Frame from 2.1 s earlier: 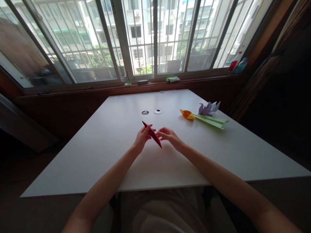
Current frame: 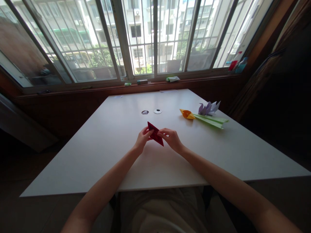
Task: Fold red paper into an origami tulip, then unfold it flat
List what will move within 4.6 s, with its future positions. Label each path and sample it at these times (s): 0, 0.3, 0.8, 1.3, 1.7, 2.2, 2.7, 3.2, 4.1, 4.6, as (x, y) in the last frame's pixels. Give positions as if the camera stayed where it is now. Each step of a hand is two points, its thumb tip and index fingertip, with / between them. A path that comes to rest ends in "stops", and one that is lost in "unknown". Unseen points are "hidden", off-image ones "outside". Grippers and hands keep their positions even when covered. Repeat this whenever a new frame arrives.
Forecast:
left hand: (154, 130)/(154, 129) (152, 132)/(154, 127) (157, 137)/(153, 129) (155, 137)/(153, 128) (154, 137)/(153, 127) (158, 139)/(155, 127) (160, 139)/(155, 126) (156, 132)/(156, 126) (153, 135)/(157, 129) (151, 133)/(155, 131)

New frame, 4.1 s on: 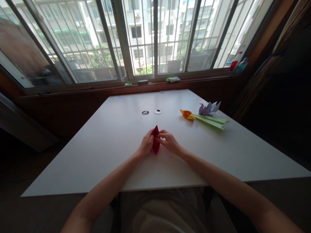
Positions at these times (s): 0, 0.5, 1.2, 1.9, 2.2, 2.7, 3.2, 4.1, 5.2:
red origami paper: (156, 140) (154, 138) (153, 132) (155, 130) (154, 130) (156, 132) (155, 134) (152, 131) (159, 135)
left hand: (153, 135)/(157, 130) (151, 134)/(155, 131) (151, 132)/(150, 125) (149, 131)/(148, 122) (150, 132)/(148, 122) (150, 132)/(149, 123) (150, 132)/(150, 125) (146, 130)/(147, 123) (156, 132)/(157, 129)
right hand: (156, 138)/(155, 141) (156, 138)/(155, 139) (158, 134)/(158, 137) (163, 129)/(162, 131) (160, 131)/(158, 132) (165, 129)/(166, 131) (159, 135)/(157, 132) (158, 135)/(157, 136) (168, 128)/(163, 124)

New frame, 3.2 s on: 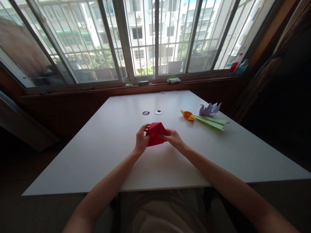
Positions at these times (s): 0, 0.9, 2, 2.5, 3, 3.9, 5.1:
left hand: (150, 132)/(151, 125) (146, 130)/(148, 123) (156, 133)/(158, 130) (153, 130)/(156, 129) (157, 135)/(157, 131) (157, 134)/(158, 131) (156, 136)/(155, 134)
right hand: (159, 135)/(158, 132) (159, 135)/(158, 137) (168, 129)/(164, 124) (165, 131)/(161, 128) (164, 131)/(162, 129) (160, 135)/(159, 131) (163, 133)/(160, 132)

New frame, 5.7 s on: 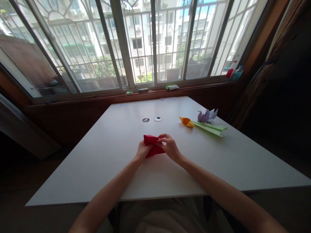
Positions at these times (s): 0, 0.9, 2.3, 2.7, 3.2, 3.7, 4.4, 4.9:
red origami paper: (154, 145) (152, 143) (156, 142) (157, 140) (157, 139) (156, 139) (158, 141) (158, 141)
left hand: (155, 144)/(155, 140) (155, 144)/(154, 141) (147, 135)/(155, 137) (156, 141)/(159, 141) (157, 144)/(158, 141) (146, 134)/(153, 134) (155, 141)/(155, 138) (153, 140)/(154, 138)
right hand: (157, 143)/(156, 144) (154, 145)/(153, 144) (159, 140)/(159, 139) (162, 136)/(161, 136) (163, 136)/(163, 136) (158, 142)/(155, 138) stops

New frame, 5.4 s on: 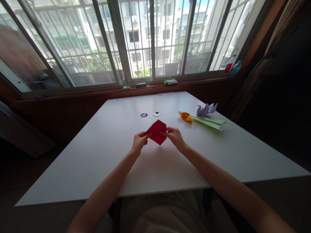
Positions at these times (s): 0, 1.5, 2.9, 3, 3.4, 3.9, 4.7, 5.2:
red origami paper: (157, 132) (156, 131) (158, 129) (159, 130) (153, 129) stops
right hand: (161, 132)/(161, 131) (162, 131)/(161, 130) (165, 126)/(160, 129) (166, 125)/(162, 128) (161, 131)/(159, 131) (160, 132)/(159, 131) (158, 138)/(156, 130) (158, 138)/(156, 131)

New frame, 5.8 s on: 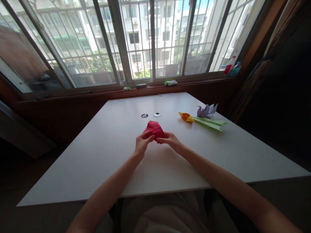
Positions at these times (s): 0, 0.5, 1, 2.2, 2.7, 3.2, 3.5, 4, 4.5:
left hand: (155, 136)/(153, 130) (153, 135)/(152, 131) (152, 135)/(152, 132) (152, 133)/(151, 131) (147, 130)/(148, 132) (149, 131)/(147, 126) (150, 132)/(148, 126) (151, 134)/(150, 133) (149, 134)/(150, 133)
right hand: (158, 139)/(155, 137) (158, 139)/(155, 137) (157, 139)/(158, 142) (163, 131)/(163, 131) (165, 129)/(165, 132) (165, 129)/(164, 128) (166, 129)/(164, 128) (165, 130)/(166, 129) (162, 135)/(161, 133)

